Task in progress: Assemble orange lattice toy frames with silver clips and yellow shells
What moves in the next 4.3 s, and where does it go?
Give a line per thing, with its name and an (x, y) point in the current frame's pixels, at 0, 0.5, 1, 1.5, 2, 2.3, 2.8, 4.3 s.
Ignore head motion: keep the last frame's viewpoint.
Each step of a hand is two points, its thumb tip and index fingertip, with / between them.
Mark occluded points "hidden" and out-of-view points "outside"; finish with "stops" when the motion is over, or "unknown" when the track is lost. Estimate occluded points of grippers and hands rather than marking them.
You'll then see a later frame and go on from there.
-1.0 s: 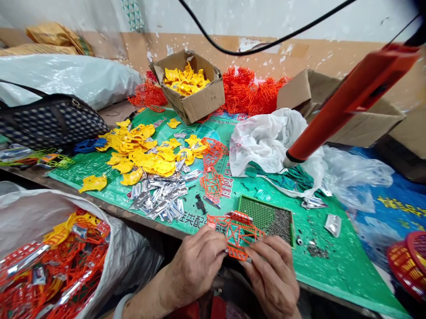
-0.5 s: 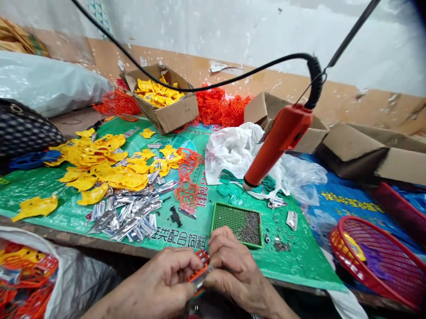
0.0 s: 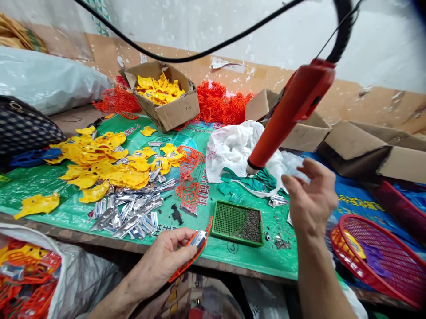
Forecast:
orange lattice toy frame with silver clips: (194, 249) (196, 244) (197, 237) stops
red electric screwdriver: (290, 115) (277, 130) (270, 163) (264, 164) (264, 166) (274, 163) (290, 172) (286, 189)
left hand: (206, 244)/(208, 250) (205, 239)/(212, 236) (209, 229)/(213, 224) (209, 230)/(213, 224) (210, 229)/(214, 225) (211, 230)/(215, 227) (210, 230)/(215, 223) (212, 230)/(215, 222)
right hand: (276, 178)/(297, 160) (248, 154)/(255, 139) (236, 177)/(241, 174) (234, 177)/(238, 177) (232, 178)/(238, 177) (240, 175)/(245, 176) (241, 191)/(251, 163) (225, 204)/(244, 177)

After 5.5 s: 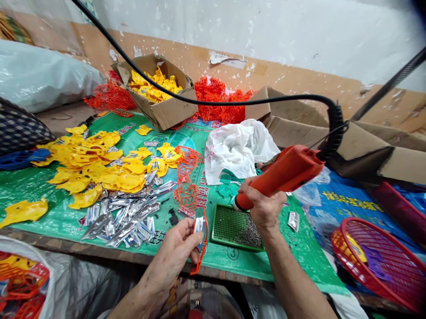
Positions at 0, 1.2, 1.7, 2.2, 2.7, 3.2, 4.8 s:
orange lattice toy frame with silver clips: (200, 241) (202, 241) (202, 242) (202, 242) (202, 243) (200, 245) (163, 294)
red electric screwdriver: (280, 175) (312, 179) (286, 186) (286, 185) (287, 187) (283, 204) (301, 179)
left hand: (207, 232)/(205, 233) (206, 222)/(202, 226) (207, 224)/(202, 228) (207, 225)/(202, 228) (208, 225)/(202, 230) (206, 228)/(201, 232) (163, 260)/(167, 260)
right hand: (241, 185)/(247, 187) (256, 194)/(268, 171) (233, 212)/(243, 175) (228, 210)/(239, 172) (223, 215)/(233, 178) (202, 229)/(210, 220) (247, 203)/(309, 180)

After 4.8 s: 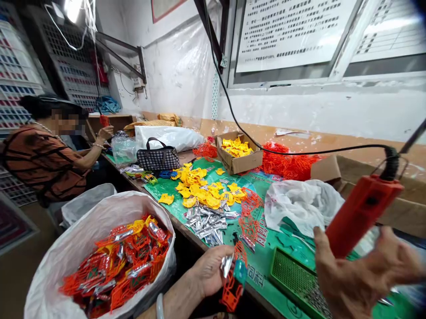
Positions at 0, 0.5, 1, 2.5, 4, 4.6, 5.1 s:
orange lattice toy frame with silver clips: (234, 276) (223, 261) (211, 248) (246, 237) (255, 288) (248, 287) (254, 293)
red electric screwdriver: (356, 217) hidden hidden (343, 189) stops
yellow plastic shell: hidden hidden hidden (272, 249) (263, 255) (259, 260) (260, 260)
left hand: (237, 252)/(239, 255) (222, 250)/(222, 245) (213, 234)/(216, 230) (259, 265)/(273, 245) (261, 262)/(268, 271) (261, 261)/(258, 272) (269, 271)/(273, 280)
right hand: (311, 230)/(364, 220) (210, 201)/(215, 203) (215, 191)/(213, 196) (270, 265)/(274, 236) (262, 251)/(254, 243) (259, 257)/(255, 249) (267, 259)/(264, 245)

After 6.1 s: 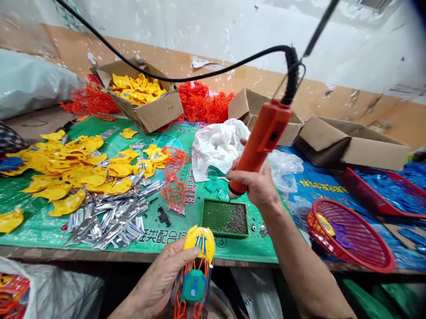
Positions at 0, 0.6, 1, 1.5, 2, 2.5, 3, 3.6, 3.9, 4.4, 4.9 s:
orange lattice toy frame with silver clips: (193, 285) (195, 283) (195, 284) (197, 289) (195, 294) (193, 293) (193, 293) (192, 299) (192, 292) (195, 282) (195, 281)
red electric screwdriver: (260, 146) (265, 167) (264, 168) (264, 170) (268, 185) (249, 195) (260, 193) (275, 205) (295, 174) (270, 172) (270, 173)
yellow plastic shell: (200, 242) (200, 242) (200, 242) (199, 246) (197, 248) (195, 249) (195, 250) (195, 252) (195, 246) (196, 240) (195, 240)
right hand: (228, 172)/(237, 161) (233, 177)/(244, 176) (233, 179)/(243, 177) (233, 181)/(241, 180) (232, 202)/(241, 182) (210, 217)/(229, 174) (208, 221)/(216, 201) (205, 230)/(212, 223) (234, 193)/(242, 189) (237, 186)/(243, 186) (236, 187)/(242, 187)

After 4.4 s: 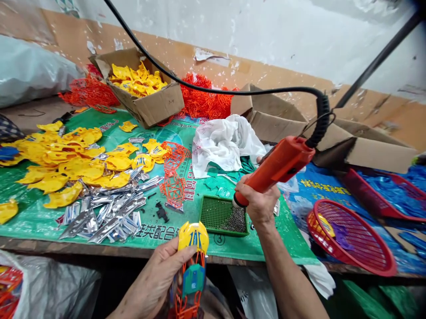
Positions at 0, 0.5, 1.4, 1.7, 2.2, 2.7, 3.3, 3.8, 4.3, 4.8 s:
red electric screwdriver: (274, 170) (274, 171) (296, 187) (288, 190) (283, 193) (290, 204) (316, 182) (275, 168) (270, 168) (267, 168)
left hand: (199, 245)/(201, 251) (198, 244)/(200, 250) (196, 240)/(200, 239) (195, 239)/(199, 239) (197, 240)/(199, 239) (197, 245)/(199, 242) (196, 242)/(198, 246) (199, 245)/(202, 253) (197, 243)/(199, 246) (195, 249)/(202, 246)
right hand: (238, 184)/(244, 184) (237, 184)/(243, 184) (230, 216)/(251, 171) (220, 217)/(241, 173) (216, 221)/(232, 187) (209, 231)/(216, 227) (240, 205)/(247, 199) (237, 180)/(243, 180) (233, 180)/(240, 180) (233, 181)/(240, 181)

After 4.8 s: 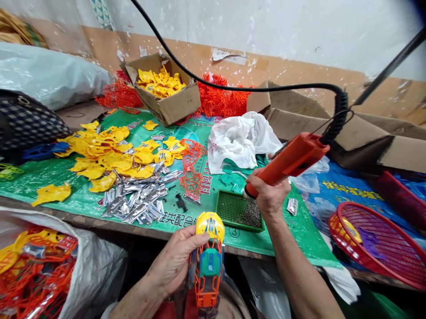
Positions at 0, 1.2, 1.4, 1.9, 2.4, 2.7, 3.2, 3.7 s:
red electric screwdriver: (286, 163) (295, 178) (295, 178) (299, 187) (309, 207) (315, 204) (314, 200) (305, 195)
right hand: (250, 176)/(257, 175) (229, 207)/(251, 169) (227, 207)/(249, 167) (224, 212)/(240, 185) (217, 226)/(224, 224) (224, 225)/(236, 216) (248, 215)/(271, 179) (242, 211)/(264, 174)

